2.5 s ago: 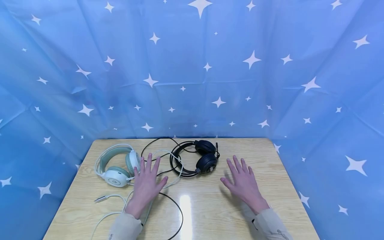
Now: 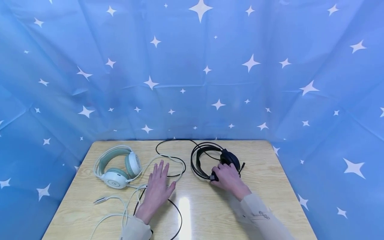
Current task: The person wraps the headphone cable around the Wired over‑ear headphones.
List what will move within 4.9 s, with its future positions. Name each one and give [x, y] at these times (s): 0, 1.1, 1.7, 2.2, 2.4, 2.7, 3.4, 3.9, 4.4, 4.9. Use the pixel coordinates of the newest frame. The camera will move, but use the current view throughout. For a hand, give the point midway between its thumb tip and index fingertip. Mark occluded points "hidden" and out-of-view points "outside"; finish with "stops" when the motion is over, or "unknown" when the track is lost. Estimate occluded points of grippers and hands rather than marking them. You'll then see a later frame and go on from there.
black wired over-ear headphones: [215, 162] [204, 176] [203, 177] [203, 176] [202, 177] [200, 173] [192, 172] [188, 172] [187, 170] [182, 166]
left hand: [175, 173] [193, 160] [192, 172] [192, 168] [192, 168] [189, 165] [172, 159] [160, 154] [159, 153] [163, 153]
right hand: [217, 178] [205, 194] [204, 196] [204, 197] [206, 197] [218, 193] [244, 170] [236, 160] [224, 169] [233, 167]

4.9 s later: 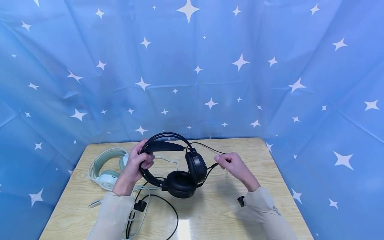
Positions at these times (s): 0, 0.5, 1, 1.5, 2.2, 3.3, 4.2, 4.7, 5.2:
black wired over-ear headphones: [175, 165] [171, 159] [166, 153] [170, 156] [178, 166] [186, 170] [191, 147] [190, 143] [184, 143]
left hand: [156, 152] [151, 149] [147, 148] [157, 147] [165, 153] [156, 151] [163, 146] [165, 146] [167, 145]
right hand: [226, 164] [226, 167] [236, 169] [219, 176] [211, 146] [210, 154] unknown

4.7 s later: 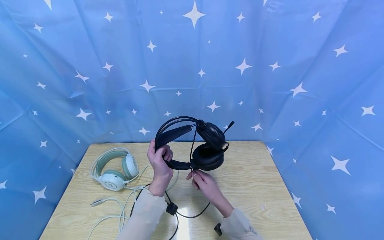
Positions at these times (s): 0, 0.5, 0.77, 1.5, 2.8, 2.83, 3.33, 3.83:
black wired over-ear headphones: [193, 144] [187, 144] [185, 145] [183, 148] [184, 160] [184, 160] [186, 166] [189, 172]
right hand: [195, 176] [196, 180] [198, 178] [219, 169] [225, 146] [225, 145] [224, 143] [218, 145]

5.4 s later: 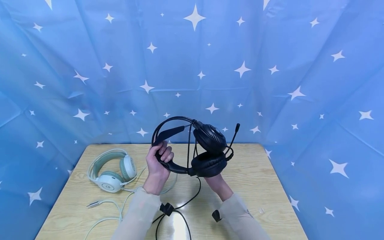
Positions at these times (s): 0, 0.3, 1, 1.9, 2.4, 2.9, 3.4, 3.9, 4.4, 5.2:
black wired over-ear headphones: [192, 148] [193, 147] [189, 140] [188, 141] [181, 141] [181, 142] [181, 143] [182, 145] [181, 148] [179, 153]
left hand: [165, 145] [166, 145] [163, 144] [167, 144] [166, 143] [168, 143] [169, 145] [172, 146] [171, 149] [171, 153]

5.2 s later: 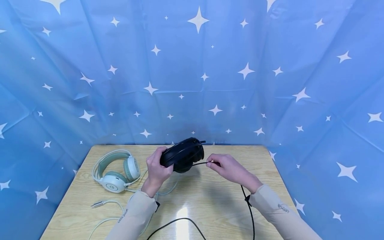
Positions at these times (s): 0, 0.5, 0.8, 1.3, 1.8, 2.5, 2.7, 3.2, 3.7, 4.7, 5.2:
black wired over-ear headphones: [182, 155] [181, 157] [181, 158] [180, 165] [181, 168] [183, 172] [183, 172] [185, 174] [188, 173] [192, 170] [197, 165]
left hand: [174, 154] [173, 156] [171, 156] [170, 157] [172, 158] [170, 157] [168, 158] [168, 158] [168, 154] [164, 155] [167, 153]
right hand: [212, 166] [220, 166] [222, 163] [223, 159] [222, 157] [221, 152] [221, 150] [217, 150] [212, 151] [210, 159] [206, 163]

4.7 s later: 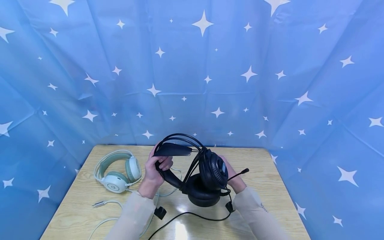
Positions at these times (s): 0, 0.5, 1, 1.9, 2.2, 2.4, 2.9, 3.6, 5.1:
black wired over-ear headphones: [194, 171] [199, 166] [199, 157] [194, 148] [194, 148] [191, 147] [190, 148] [185, 150] [186, 155]
left hand: [166, 155] [170, 153] [171, 151] [169, 149] [168, 149] [168, 148] [173, 149] [173, 150] [175, 152]
right hand: [212, 161] [209, 164] [206, 172] [195, 178] [194, 178] [193, 179] [191, 184] [194, 182] [212, 167]

